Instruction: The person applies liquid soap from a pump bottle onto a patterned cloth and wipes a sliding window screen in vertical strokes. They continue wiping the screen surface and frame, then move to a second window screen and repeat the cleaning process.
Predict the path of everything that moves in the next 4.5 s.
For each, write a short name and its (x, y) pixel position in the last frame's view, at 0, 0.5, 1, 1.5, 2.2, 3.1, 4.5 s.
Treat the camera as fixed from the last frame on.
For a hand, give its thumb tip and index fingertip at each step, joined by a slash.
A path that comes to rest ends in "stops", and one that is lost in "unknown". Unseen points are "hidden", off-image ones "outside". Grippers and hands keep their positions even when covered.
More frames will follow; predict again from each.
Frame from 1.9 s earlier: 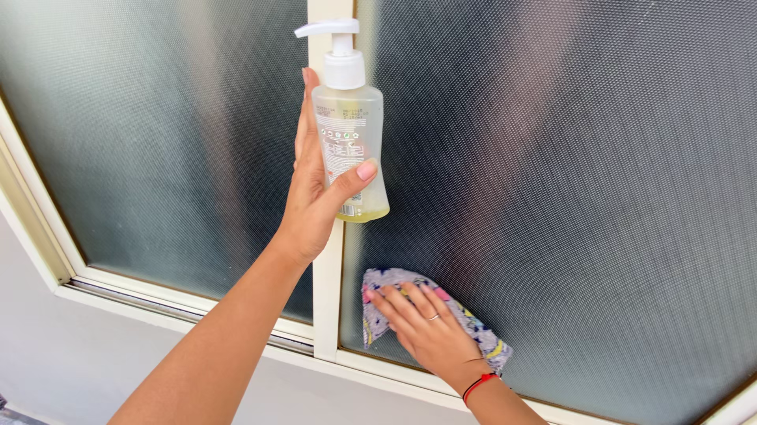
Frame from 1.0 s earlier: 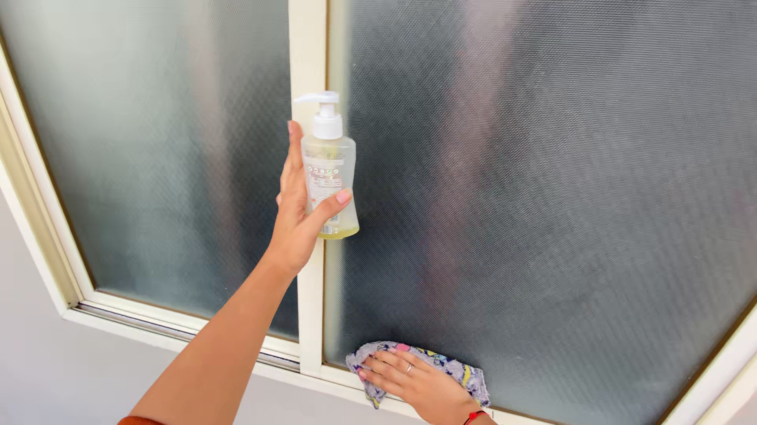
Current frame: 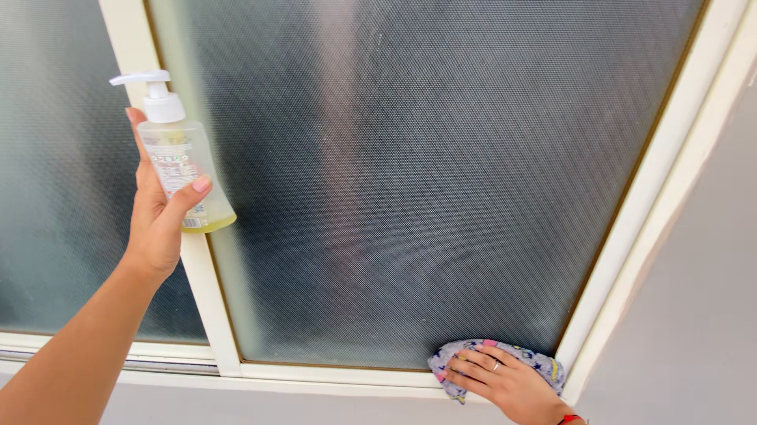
clear pump bottle of yellow soap: (180, 163) (203, 174) (324, 283) (595, 415) outside outside outside
gray cartoon-patterned cloth: (494, 368) (565, 385) outside outside outside outside outside
left hand: (204, 182)/(130, 111) (226, 190)/(154, 119) (348, 303)/(293, 248) outside/(592, 411) outside outside outside
right hand: (484, 384)/(447, 368) (556, 411)/(534, 382) (576, 405)/(571, 383) outside/(642, 424) outside outside unknown

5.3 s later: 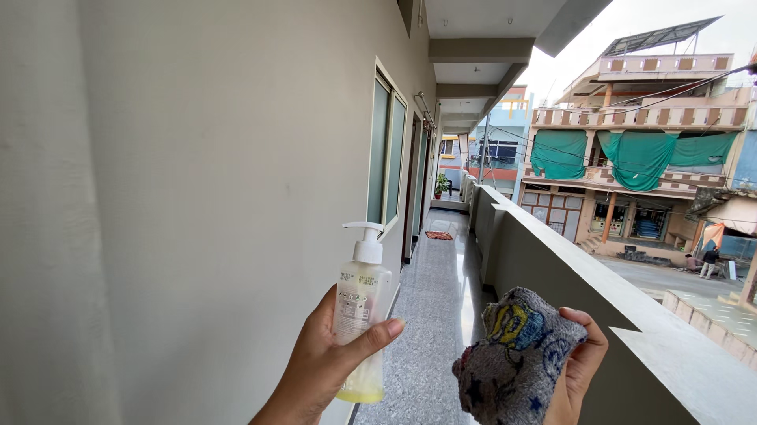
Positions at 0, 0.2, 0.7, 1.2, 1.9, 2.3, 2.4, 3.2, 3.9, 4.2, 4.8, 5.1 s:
clear pump bottle of yellow soap: (363, 316) (357, 324) (320, 315) (262, 318) (187, 289) (88, 235) (75, 223) outside outside outside outside outside
gray cartoon-patterned cloth: (517, 357) (510, 361) (497, 347) (480, 335) (419, 294) (413, 282) (406, 279) (182, 88) outside outside outside outside
left hand: (395, 322)/(379, 300) (389, 318)/(361, 283) (342, 310)/(323, 266) (274, 302)/(269, 260) (218, 274)/(200, 161) (149, 188)/(109, 78) (134, 176)/(91, 61) outside outside outside outside outside
right hand: (556, 329)/(569, 313) (542, 337)/(565, 322) (532, 333)/(534, 325) (517, 329)/(517, 311) (450, 266)/(479, 270) (437, 258)/(443, 260) (430, 254)/(437, 257) (244, 58)/(273, 60) outside outside outside outside

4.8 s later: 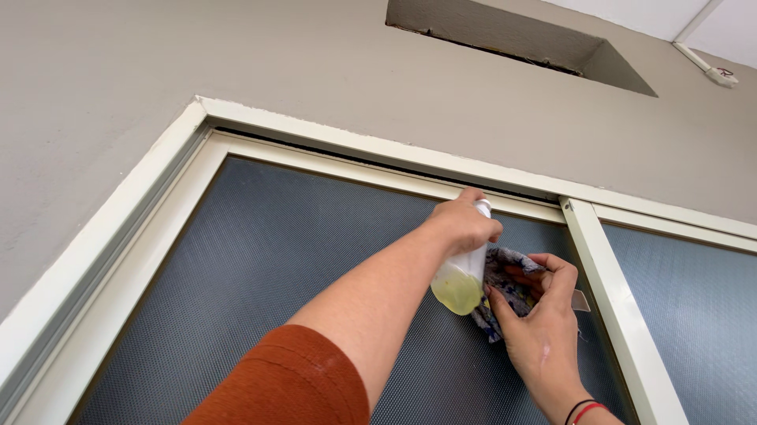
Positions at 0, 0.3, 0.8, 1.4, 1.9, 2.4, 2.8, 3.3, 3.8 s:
clear pump bottle of yellow soap: (466, 260) (464, 262) (393, 255) (303, 235) (247, 229) (239, 213) (226, 206) (219, 212) (221, 216)
gray cartoon-patterned cloth: (513, 287) (514, 290) (515, 292) (479, 263) (483, 250) (477, 237) (470, 222) (472, 226) (555, 227)
left hand: (495, 238)/(480, 197) (495, 241)/(483, 202) (428, 233)/(420, 193) (342, 214)/(344, 170) (296, 199)/(293, 150) (290, 190)/(286, 130) (275, 183)/(270, 122) (270, 184)/(258, 131) (270, 191)/(263, 140)
right hand: (490, 291)/(538, 263) (492, 293)/(545, 263) (479, 285)/(509, 260) (436, 262)/(471, 234) (441, 252)/(478, 222) (439, 240)/(468, 211) (437, 225)/(460, 195) (461, 243)/(453, 211) (541, 218)/(554, 200)

